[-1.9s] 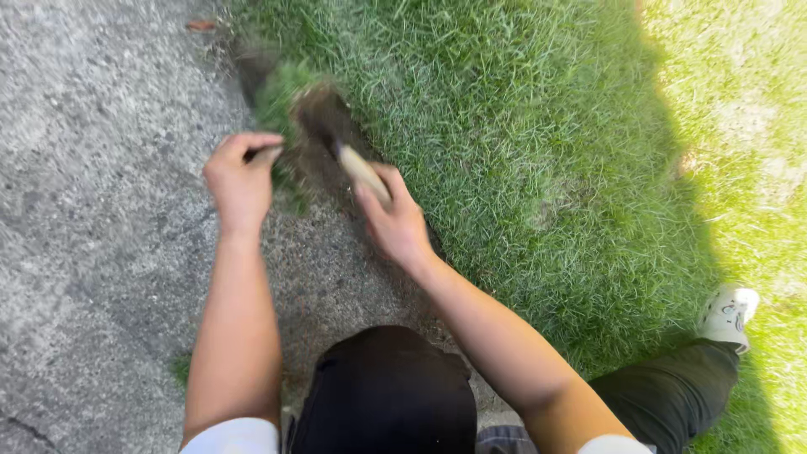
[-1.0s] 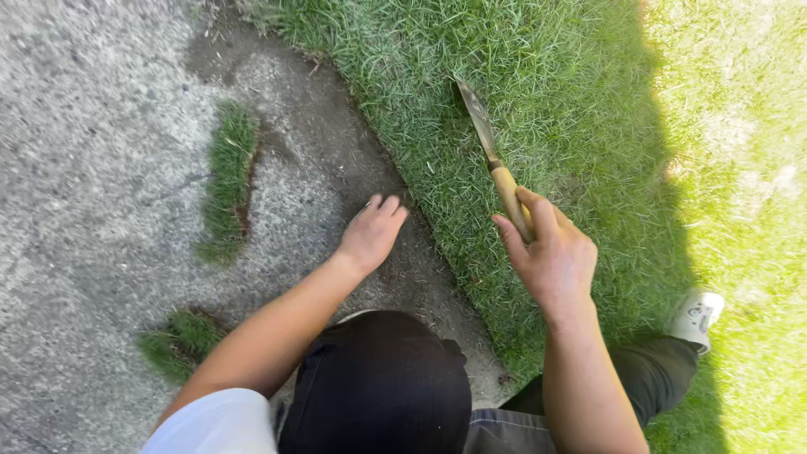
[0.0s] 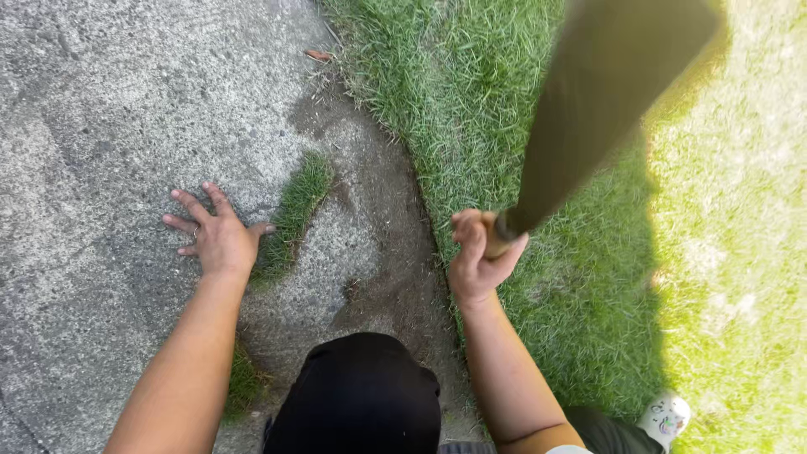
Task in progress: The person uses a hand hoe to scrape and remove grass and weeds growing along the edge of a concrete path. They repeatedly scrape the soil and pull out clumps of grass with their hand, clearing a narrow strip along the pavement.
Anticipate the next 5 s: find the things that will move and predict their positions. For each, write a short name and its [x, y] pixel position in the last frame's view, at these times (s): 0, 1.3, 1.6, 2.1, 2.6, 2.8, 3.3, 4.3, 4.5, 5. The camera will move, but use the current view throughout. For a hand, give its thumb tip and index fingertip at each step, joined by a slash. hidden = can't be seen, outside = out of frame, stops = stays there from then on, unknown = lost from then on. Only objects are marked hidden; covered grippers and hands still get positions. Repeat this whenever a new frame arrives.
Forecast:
machete with wooden handle: [567, 145] [543, 60] [539, 63] [501, 71] [489, 101] [614, 108] [578, 89] [501, 33] [490, 8] outside
left hand: [271, 226]/[204, 182] [278, 220]/[204, 160] [271, 216]/[196, 159] [266, 230]/[201, 181] [267, 240]/[202, 188] [275, 235]/[210, 188] [254, 230]/[199, 186] [233, 168]/[231, 145] [279, 137]/[265, 97] [314, 65]/[303, 19]
right hand: [459, 224]/[461, 224] [555, 99]/[551, 81] [555, 103]/[557, 79] [520, 103]/[522, 89] [499, 165]/[483, 137] [665, 155]/[643, 127] [636, 126]/[622, 100] outside outside outside

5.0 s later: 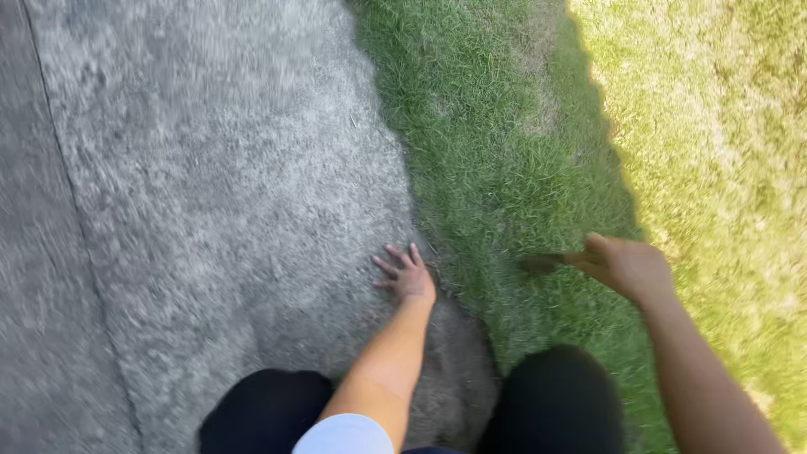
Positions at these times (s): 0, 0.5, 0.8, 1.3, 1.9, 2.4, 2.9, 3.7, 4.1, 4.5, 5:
machete with wooden handle: [555, 261] [541, 307] [501, 308] [482, 303] [503, 265] [515, 235] [489, 234] [459, 216] [573, 167] [488, 175] [478, 208]
left hand: [418, 272]/[411, 242] [416, 275]/[410, 242] [419, 283]/[402, 254] [385, 302]/[376, 284] [414, 312]/[381, 273] [415, 310]/[384, 270] [414, 311]/[384, 273] [414, 310]/[383, 271] [415, 311]/[385, 271] [412, 311]/[384, 274] [416, 319]/[385, 280]
right hand: [568, 264]/[598, 261] [561, 343]/[572, 346] [510, 348]/[517, 339] [493, 341]/[502, 343] [504, 318]/[508, 319] [509, 293]/[513, 291] [497, 281]/[502, 285] [465, 247]/[474, 253] [530, 236]/[524, 225] [489, 225]/[493, 229] [492, 262]/[491, 272]

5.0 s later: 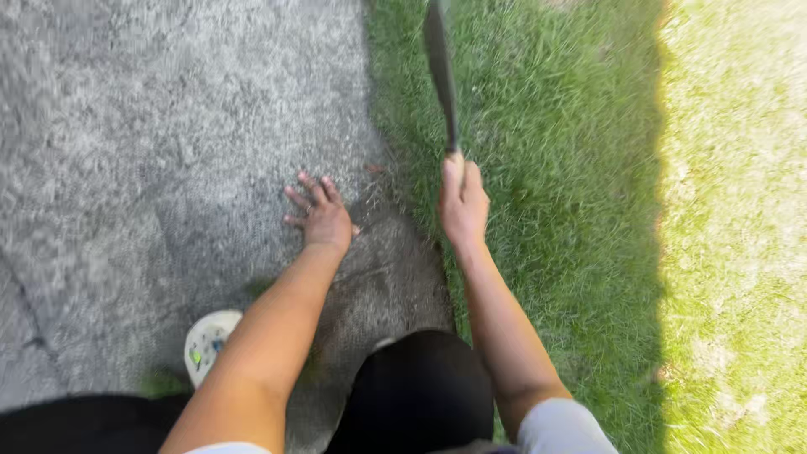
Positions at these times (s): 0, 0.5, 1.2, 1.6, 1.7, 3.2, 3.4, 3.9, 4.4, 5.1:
machete with wooden handle: [446, 101] [450, 228] [430, 272] [411, 213] [409, 220] [421, 246] [413, 170] [427, 170] [499, 150] [505, 117]
small strip of grass sod: [414, 189] [414, 189] [414, 189] [414, 189] [414, 189] [400, 173] [402, 158] [390, 160] [345, 199] [338, 226]
clump of grass with soil: hidden hidden hidden hidden hidden hidden hidden [419, 98] [419, 98] [400, 94]
left hand: [359, 236]/[325, 185] [357, 228]/[322, 173] [356, 230]/[319, 176] [359, 226]/[322, 170] [358, 229]/[322, 174] [379, 192]/[383, 180] [380, 184]/[383, 171] [366, 194]/[367, 177] [359, 182]/[330, 142] [372, 125]/[369, 114]
right hand: [453, 176]/[451, 189] [445, 281]/[446, 280] [449, 318]/[443, 307] [430, 254]/[421, 251] [428, 264]/[417, 257] [435, 303]/[428, 295] [419, 197]/[408, 197] [431, 215]/[426, 205] [493, 212]/[500, 199] [482, 193]/[493, 175]

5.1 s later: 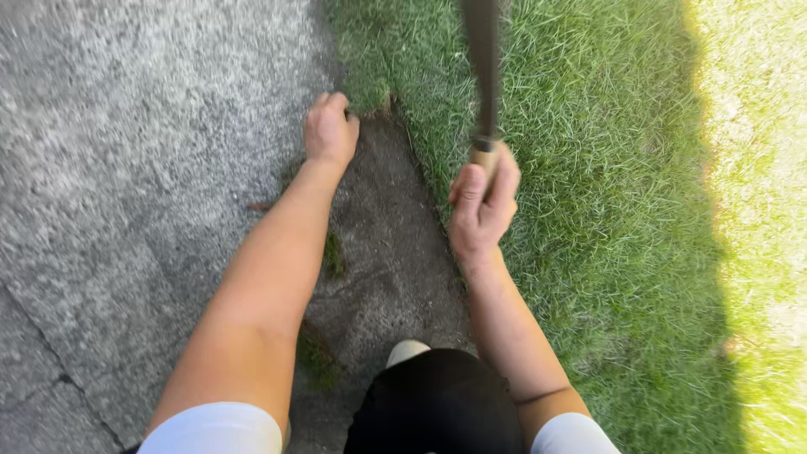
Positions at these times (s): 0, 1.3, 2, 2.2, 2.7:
machete with wooden handle: [484, 82] [402, 116] [401, 151] [382, 82] [531, 108]
clump of grass with soil: [359, 78] [316, 67] [353, 38] [336, 24] [242, 234]
left hand: [350, 119]/[345, 108] [318, 112]/[299, 73] [331, 65]/[342, 56] [322, 71]/[326, 60] [326, 269]/[343, 241]
right hand: [471, 176]/[482, 153] [416, 184]/[422, 172] [419, 200]/[417, 183] [401, 121]/[397, 108] [534, 128]/[539, 102]

